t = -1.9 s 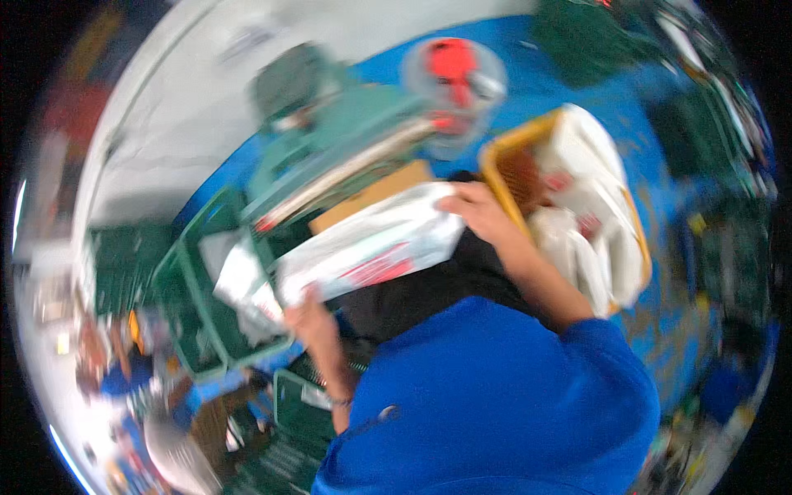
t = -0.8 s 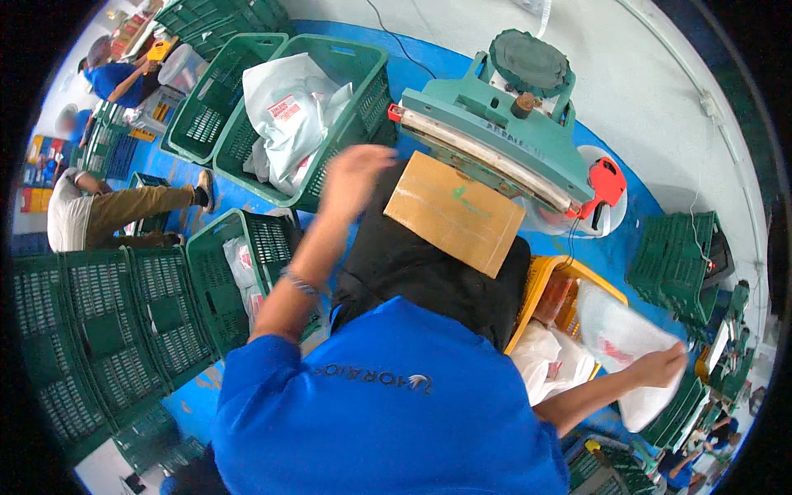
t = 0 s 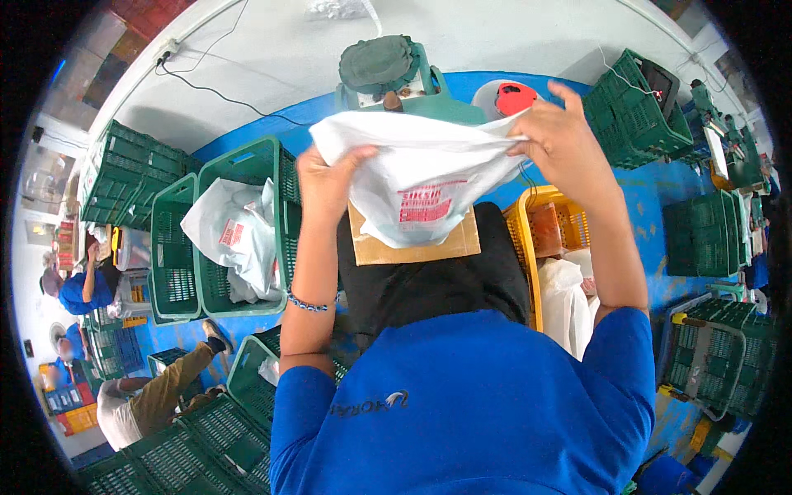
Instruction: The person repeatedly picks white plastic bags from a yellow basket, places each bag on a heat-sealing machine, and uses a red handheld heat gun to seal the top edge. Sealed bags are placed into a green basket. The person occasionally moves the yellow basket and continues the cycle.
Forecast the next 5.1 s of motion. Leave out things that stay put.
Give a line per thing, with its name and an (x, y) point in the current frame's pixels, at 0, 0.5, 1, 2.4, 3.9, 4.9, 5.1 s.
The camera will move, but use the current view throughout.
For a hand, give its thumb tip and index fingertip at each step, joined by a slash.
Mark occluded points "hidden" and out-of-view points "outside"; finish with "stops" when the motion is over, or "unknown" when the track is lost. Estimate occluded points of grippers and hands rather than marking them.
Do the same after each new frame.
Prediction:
white plastic bag with red print: (418, 176) (446, 189) (417, 193) (418, 218) (417, 213) (411, 180) (414, 184)
red handheld gun tool: (515, 99) (515, 99) (515, 99) (515, 99) (515, 99) (529, 100) (587, 143)
left hand: (369, 152)/(361, 137) (294, 157)/(299, 149) (306, 148)/(304, 141) (375, 210)/(374, 216) (358, 211)/(364, 209) (350, 198)/(352, 196) (352, 196)/(353, 194)
right hand: (515, 153)/(522, 136) (535, 135)/(549, 125) (502, 163)/(503, 134) (461, 203)/(461, 198) (481, 190)/(477, 193) (528, 132)/(527, 129) (552, 193)/(555, 181)

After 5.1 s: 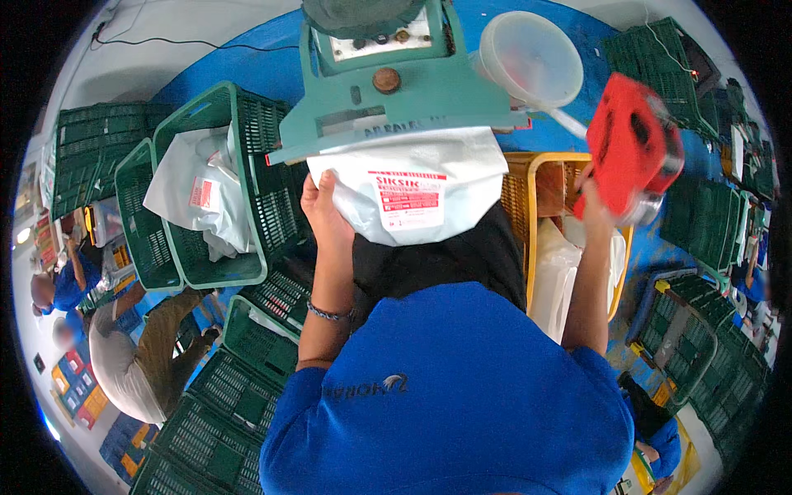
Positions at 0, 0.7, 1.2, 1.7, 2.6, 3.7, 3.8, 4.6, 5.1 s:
white plastic bag with red print: (411, 188) (403, 171) (404, 185) (414, 176) (419, 172) (400, 162) (399, 158) (392, 143) (400, 155)
red handheld gun tool: (631, 142) (561, 213) (549, 58) stops
left hand: (328, 172)/(330, 164) (321, 163)/(321, 153) (322, 180)/(323, 171) (410, 243)/(392, 213) (414, 239)/(393, 215) (409, 234)/(396, 212) (408, 232)/(394, 210) (405, 234)/(386, 208) (320, 197)/(331, 176)
right hand: (573, 178)/(578, 161) (564, 254)/(570, 237) (533, 88)/(562, 84) (455, 234)/(475, 191) (440, 232)/(447, 202) (437, 229)/(449, 191) (438, 230)/(449, 190) (487, 111)/(479, 86) (477, 183)/(469, 169)

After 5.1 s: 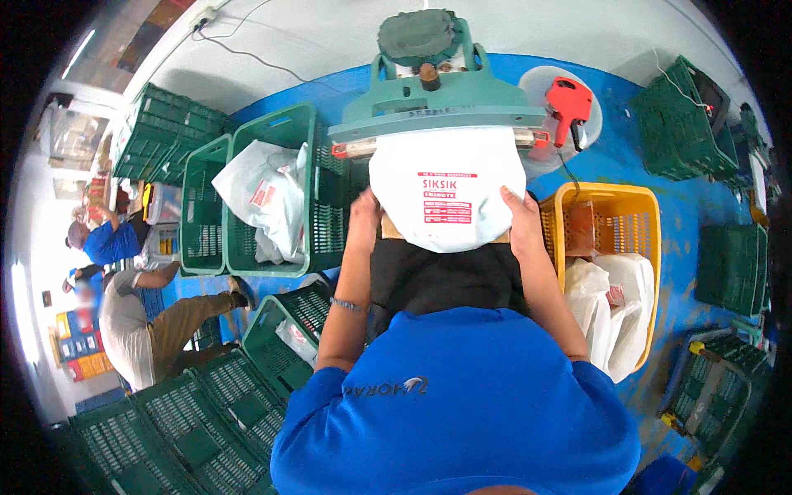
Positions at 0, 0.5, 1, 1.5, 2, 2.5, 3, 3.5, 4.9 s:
white plastic bag with red print: (445, 188) (442, 188) (405, 197) (229, 198) (269, 199) stops
white plastic bag with red print: (631, 282) (631, 282) (631, 282) (628, 279) (644, 290) (660, 257) (443, 165) (424, 184) (429, 180)
left hand: (372, 191)/(384, 182) (361, 153)/(367, 142) (342, 224)/(339, 219) (151, 184)/(147, 181) (239, 198)/(245, 190) (678, 243)/(676, 227) (331, 127)/(336, 123) (287, 149)/(301, 149) (308, 160)/(306, 144)
right hand: (504, 188)/(499, 182) (505, 183)/(498, 177) (517, 213)/(506, 206) (627, 271)/(634, 264) (686, 284)/(679, 296) (720, 213)/(732, 186) (543, 139)/(547, 127) (521, 175)/(522, 162) (528, 148)/(528, 124)

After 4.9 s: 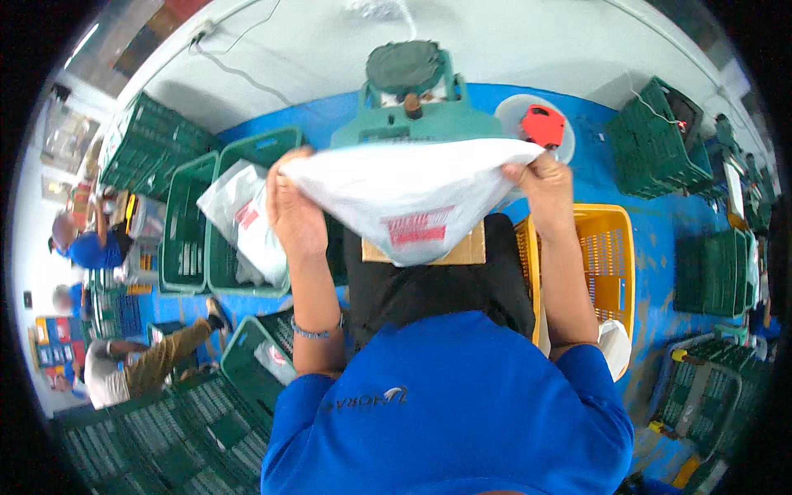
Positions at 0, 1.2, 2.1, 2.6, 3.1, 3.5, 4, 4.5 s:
white plastic bag with red print: (411, 198) (403, 199) (425, 212) (421, 209) (425, 216) (427, 216) (426, 217) (430, 185)
left hand: (300, 177)/(298, 163) (330, 172)/(334, 176) (381, 206)/(380, 201) (360, 167)/(365, 169) (365, 171)/(369, 173) (350, 178)/(358, 180) (362, 186)/(368, 194) (366, 212)/(364, 200)
right hand: (501, 170)/(501, 148) (501, 156)/(498, 157) (479, 199)/(477, 200) (491, 162)/(490, 168) (487, 162)/(488, 167) (488, 166)/(488, 172) (493, 176)/(490, 182) (495, 206)/(490, 210)

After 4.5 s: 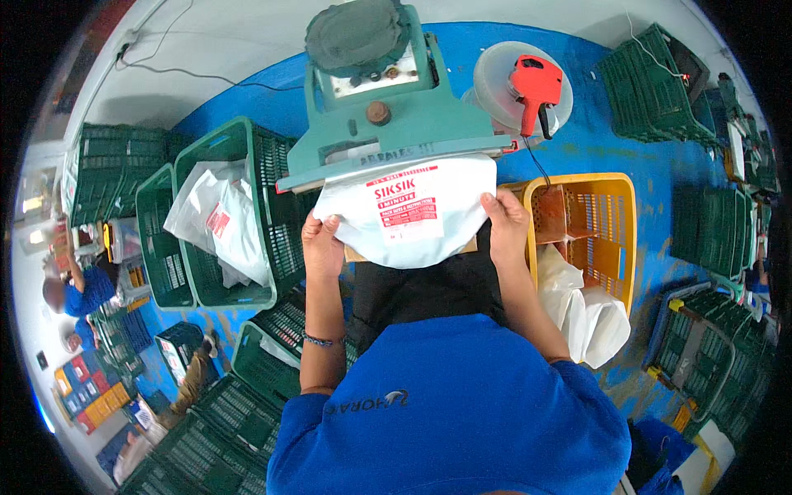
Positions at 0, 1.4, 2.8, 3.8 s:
white plastic bag with red print: (406, 210) (405, 194) (411, 214) (415, 211)
red handheld gun tool: (536, 85) (453, 268) (532, 87) (532, 87)
left hand: (338, 218)/(333, 204) (354, 192)/(351, 187) (354, 222)/(352, 211) (407, 254)/(392, 237)
right hand: (486, 197)/(481, 201) (490, 285)/(491, 265) (446, 240)/(466, 204) (435, 243)/(440, 217)

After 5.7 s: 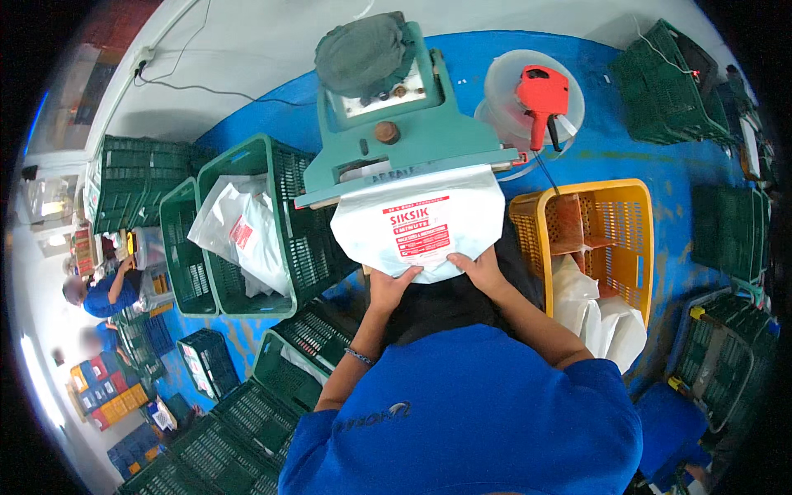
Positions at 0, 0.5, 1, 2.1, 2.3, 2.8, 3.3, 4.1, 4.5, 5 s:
white plastic bag with red print: (418, 225) (433, 220) (421, 199) (428, 206) (429, 204) (419, 206) (309, 227) (245, 244) stops
white plastic bag with red print: (575, 303) (575, 303) (575, 303) (575, 303) (575, 303) (575, 303) (575, 303) (585, 347) (645, 430) (477, 254)
left hand: (421, 269)/(407, 250) (424, 267)/(409, 249) (421, 259)/(401, 239) (334, 202)/(333, 185) (336, 183)/(334, 172) (343, 232)/(356, 223) (212, 252)/(218, 244) (403, 229)/(405, 216) (595, 417)/(623, 394) (412, 235)/(402, 212)
right hand: (450, 257)/(466, 222) (455, 256)/(464, 225) (518, 228)/(525, 212) (503, 194)/(484, 187) (505, 193)/(485, 188) (475, 218)/(468, 207) (535, 273)/(537, 264) (601, 352)/(599, 353) (636, 436)/(659, 420) (598, 278)/(600, 264)

